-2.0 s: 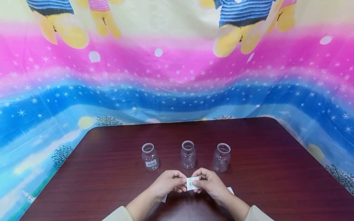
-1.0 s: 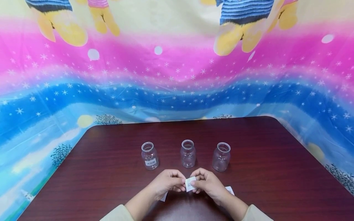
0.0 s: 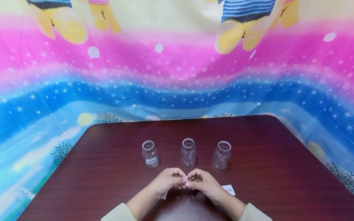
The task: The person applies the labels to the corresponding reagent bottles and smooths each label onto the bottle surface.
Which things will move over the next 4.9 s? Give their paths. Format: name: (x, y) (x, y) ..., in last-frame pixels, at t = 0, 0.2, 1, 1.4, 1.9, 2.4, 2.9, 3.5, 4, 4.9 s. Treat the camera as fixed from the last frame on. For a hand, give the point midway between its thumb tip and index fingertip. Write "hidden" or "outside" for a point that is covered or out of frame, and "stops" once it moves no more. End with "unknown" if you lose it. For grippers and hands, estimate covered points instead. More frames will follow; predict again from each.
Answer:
white printed label: (186, 181) (187, 182) (193, 182) (193, 182) (192, 185) (193, 184) (196, 183) (197, 184) (196, 188) (193, 188)
glossy white backing paper: hidden hidden (186, 181) (185, 181) (184, 181) (185, 181) (186, 183) (187, 187) (187, 193) (188, 196)
left hand: (189, 181) (189, 181) (186, 178) (185, 178) (184, 177) (184, 177) (183, 181) (184, 185) (185, 190) (191, 183)
right hand: (188, 183) (189, 183) (194, 181) (194, 181) (195, 186) (198, 186) (201, 183) (203, 183) (201, 186) (197, 185)

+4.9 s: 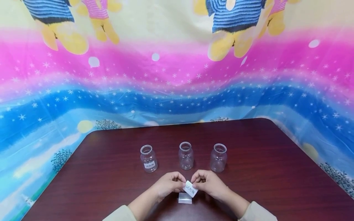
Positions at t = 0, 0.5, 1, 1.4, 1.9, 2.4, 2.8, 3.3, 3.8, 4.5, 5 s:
white printed label: (190, 189) (189, 187) (187, 179) (186, 175) (187, 170) (187, 167) (186, 165) stops
left hand: (188, 185) (187, 183) (184, 177) (183, 174) (184, 171) (184, 168) (183, 165) stops
right hand: (194, 186) (195, 183) (194, 180) (193, 175) (194, 169) (193, 166) (193, 164) (193, 163) (194, 162) (190, 154) (188, 153)

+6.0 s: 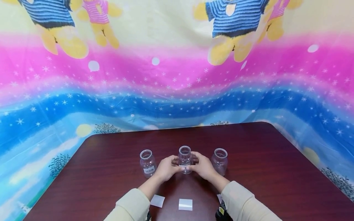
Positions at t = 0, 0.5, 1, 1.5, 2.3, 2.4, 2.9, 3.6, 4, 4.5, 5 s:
left hand: (184, 164) (182, 167) (182, 167) (181, 166) (180, 171) (180, 172) (184, 177) (199, 183) (209, 189) (213, 193) (216, 193)
right hand: (190, 160) (188, 164) (188, 164) (188, 164) (195, 170) (196, 172) (201, 179) (213, 184) (221, 186) (230, 189) (232, 194)

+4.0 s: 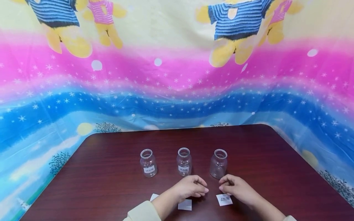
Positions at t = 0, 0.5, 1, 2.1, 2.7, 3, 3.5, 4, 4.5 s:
white printed label: (224, 200) (224, 200) (224, 200) (222, 203) (223, 193) (223, 188) stops
left hand: (209, 189) (213, 193) (216, 193) (219, 196) (220, 194) (221, 187) (219, 185) (218, 187) (220, 188)
right hand: (221, 186) (230, 190) (232, 195) (226, 199) (227, 190) (225, 187) stops

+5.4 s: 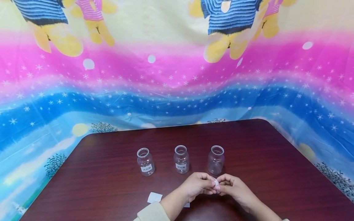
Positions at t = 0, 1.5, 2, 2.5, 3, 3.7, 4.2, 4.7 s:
white printed label: (216, 184) (220, 185) (223, 186) (225, 181) (227, 180) (222, 182) (219, 184) (218, 181)
glossy white backing paper: hidden (211, 184) (212, 185) (216, 193) (217, 196) stops
left hand: (219, 184) (209, 182) (209, 184) (213, 192) (213, 192) (215, 184) (217, 179) (216, 179)
right hand: (217, 187) (223, 184) (227, 186) (231, 181) (231, 181) (226, 181) (222, 181) (223, 179)

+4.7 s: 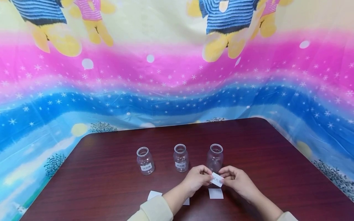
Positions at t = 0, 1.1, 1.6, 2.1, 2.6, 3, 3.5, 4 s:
white printed label: (217, 179) (217, 168) (217, 166) stops
left hand: (215, 177) (214, 169) (215, 168) (214, 166) (214, 166) (213, 166) (212, 165) (212, 162)
right hand: (222, 177) (224, 169) (224, 167) (224, 166) (223, 165) (223, 165) (223, 164) (222, 160)

